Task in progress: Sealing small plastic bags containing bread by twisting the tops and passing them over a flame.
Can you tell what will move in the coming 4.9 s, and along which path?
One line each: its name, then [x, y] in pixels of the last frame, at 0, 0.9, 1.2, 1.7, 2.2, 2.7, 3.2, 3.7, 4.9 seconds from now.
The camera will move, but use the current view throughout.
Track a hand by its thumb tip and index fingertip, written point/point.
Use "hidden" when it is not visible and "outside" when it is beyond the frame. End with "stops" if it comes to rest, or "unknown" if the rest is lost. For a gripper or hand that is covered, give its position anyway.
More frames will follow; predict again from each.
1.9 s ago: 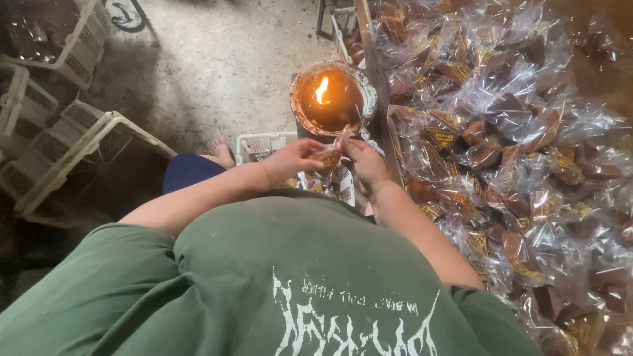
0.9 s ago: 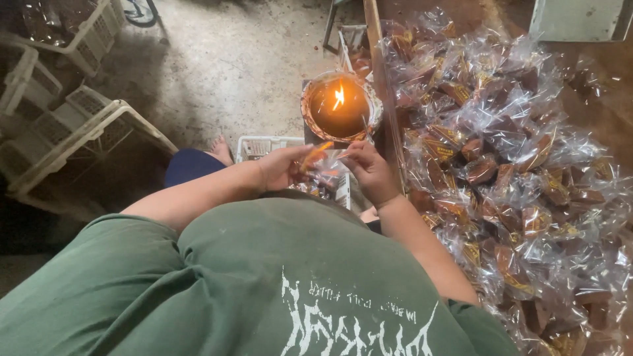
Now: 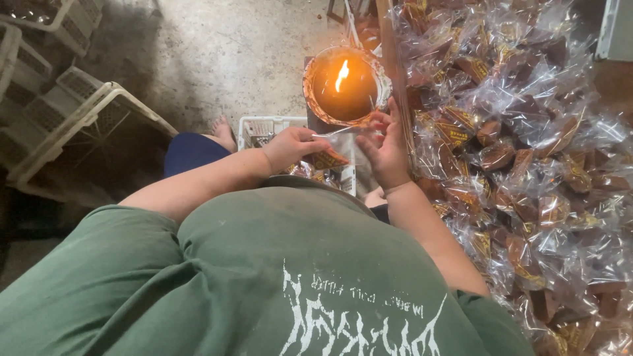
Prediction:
bagged bread slice: [329, 155] [327, 151] [331, 147] [331, 122] [338, 152] [320, 161] hidden hidden hidden
bagged bread slice: hidden hidden hidden hidden hidden [431, 126] [329, 144] [332, 143] [336, 136]
left hand: [326, 148]/[325, 146] [330, 169]/[326, 154] [334, 157]/[335, 155] [336, 126]/[339, 137] [334, 150]/[336, 141] [322, 153]/[315, 144] [316, 138]/[322, 128] [327, 157]/[329, 130] [337, 151]/[335, 153]
right hand: [355, 139]/[392, 102] [380, 123]/[374, 119] [394, 121]/[384, 116] [371, 125]/[363, 124] [342, 144]/[347, 155] [428, 121]/[431, 122] [352, 142]/[346, 140] [343, 151]/[377, 112] [389, 120]/[387, 113]

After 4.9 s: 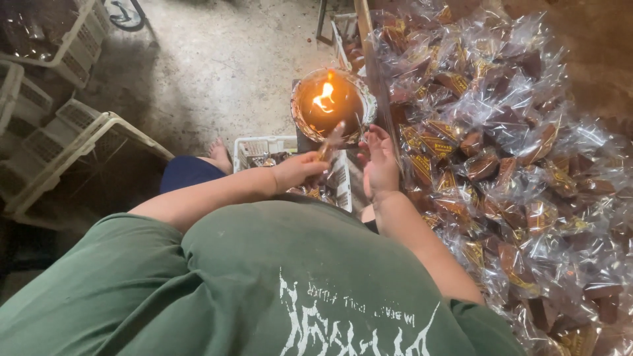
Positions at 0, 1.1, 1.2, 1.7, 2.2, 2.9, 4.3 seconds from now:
bagged bread slice: [325, 151] [316, 170] [312, 177] hidden hidden hidden hidden
bagged bread slice: hidden hidden [419, 143] [317, 160] [312, 172] [327, 173] [306, 179]
left hand: [327, 166]/[325, 168] [313, 156]/[302, 150] [308, 156]/[292, 148] [307, 149]/[312, 149] [319, 162]/[315, 159] [334, 186]/[332, 169] [311, 159]/[298, 148]
right hand: [373, 133]/[371, 127] [367, 144]/[376, 141] [385, 156]/[404, 143] [335, 174]/[337, 167] [322, 172]/[326, 164] [339, 153]/[334, 152] [419, 150]/[430, 135]

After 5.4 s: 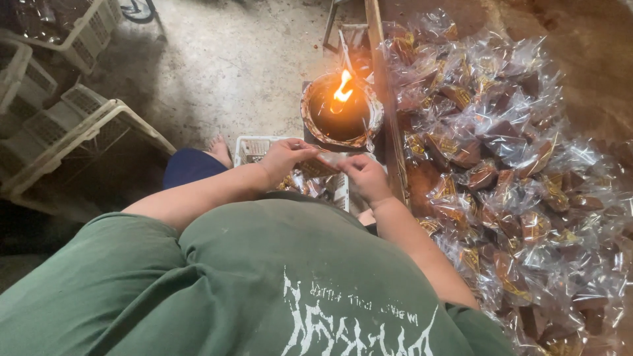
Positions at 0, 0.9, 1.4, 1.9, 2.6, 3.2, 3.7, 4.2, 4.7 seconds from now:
bagged bread slice: [318, 163] [322, 144] [335, 166] [316, 180] [312, 183] hidden hidden hidden hidden
bagged bread slice: [466, 153] [466, 153] [466, 153] [466, 153] [439, 143] [319, 172] [325, 174] [326, 164] [329, 151]
left hand: [316, 152]/[313, 151] [327, 143]/[329, 154] [330, 174]/[329, 173] [324, 167]/[316, 158] [322, 168]/[322, 156] [326, 172]/[319, 159] [331, 195]/[330, 165] [330, 169]/[333, 165] [331, 150]/[337, 164]
right hand: [337, 162]/[340, 159] [375, 138]/[374, 133] [349, 147]/[346, 151] [372, 143]/[378, 140] [415, 133]/[421, 134] [349, 156]/[349, 139] [336, 162]/[339, 165] [390, 139]/[382, 133] [359, 144]/[353, 141]

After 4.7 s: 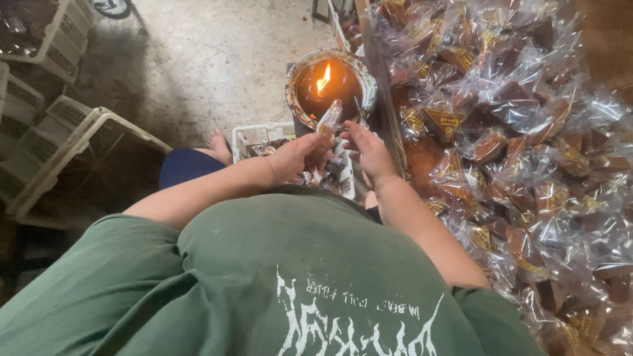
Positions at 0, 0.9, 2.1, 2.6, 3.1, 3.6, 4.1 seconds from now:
bagged bread slice: [321, 138] [315, 168] hidden hidden hidden hidden hidden
bagged bread slice: [412, 121] [406, 115] [312, 135] [316, 151] [319, 149] [319, 171] [322, 161]
left hand: [323, 137]/[332, 150] [319, 156]/[312, 143] [315, 145]/[315, 125] [316, 142]/[326, 132] [318, 158]/[318, 137] [317, 166]/[313, 160] [314, 168]/[311, 140]
right hand: [353, 127]/[347, 124] [385, 124]/[414, 109] [332, 143]/[331, 129] [317, 159]/[330, 123] [360, 129]/[350, 131] [327, 161]/[340, 117] [368, 125]/[372, 128]

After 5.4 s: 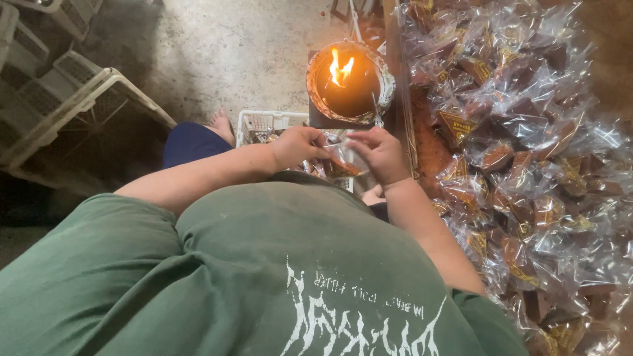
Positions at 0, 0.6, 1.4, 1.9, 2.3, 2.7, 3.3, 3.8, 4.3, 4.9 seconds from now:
bagged bread slice: [339, 161] [334, 150] [329, 118] [337, 143] [323, 157] hidden hidden hidden hidden hidden
bagged bread slice: [455, 128] [455, 128] [455, 128] [455, 128] [455, 128] [448, 120] [323, 149] [333, 150] [331, 115] [335, 140]
left hand: [328, 156]/[326, 147] [338, 169]/[333, 151] [334, 115]/[339, 126] [339, 141]/[336, 118] [318, 143]/[301, 123] [333, 145]/[334, 126] [333, 138]/[327, 136] [340, 166]/[338, 155] [337, 110]/[342, 125] [330, 138]/[327, 120]
right hand: [345, 145]/[347, 135] [366, 128]/[367, 139] [389, 116]/[380, 114] [344, 141]/[342, 146] [437, 131]/[466, 107] [425, 113]/[450, 109] [341, 147]/[348, 144] [369, 123]/[368, 117] [379, 116]/[376, 112] [354, 130]/[353, 135]

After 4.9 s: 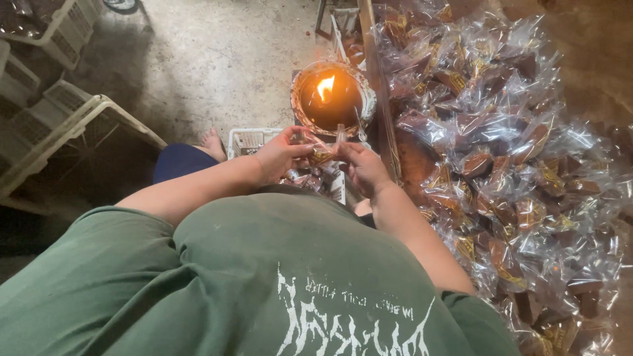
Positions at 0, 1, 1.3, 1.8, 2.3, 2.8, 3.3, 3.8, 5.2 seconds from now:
bagged bread slice: hidden [308, 153] [304, 142] [318, 164] [316, 163] [320, 158] [318, 138] [323, 163] hidden
left hand: [315, 150]/[311, 133] [289, 120]/[321, 154] [306, 139]/[311, 123] [315, 154]/[315, 149] [324, 185]/[322, 162] [327, 177]/[327, 156] [325, 141]/[326, 148] [327, 159]/[325, 148] [314, 162]/[314, 153]
right hand: [336, 141]/[337, 145] [338, 180]/[329, 177] [351, 139]/[367, 116] [347, 137]/[341, 132] [334, 143]/[336, 150] [375, 127]/[366, 123] [353, 130]/[344, 129] [332, 153]/[331, 159] [351, 141]/[352, 122]

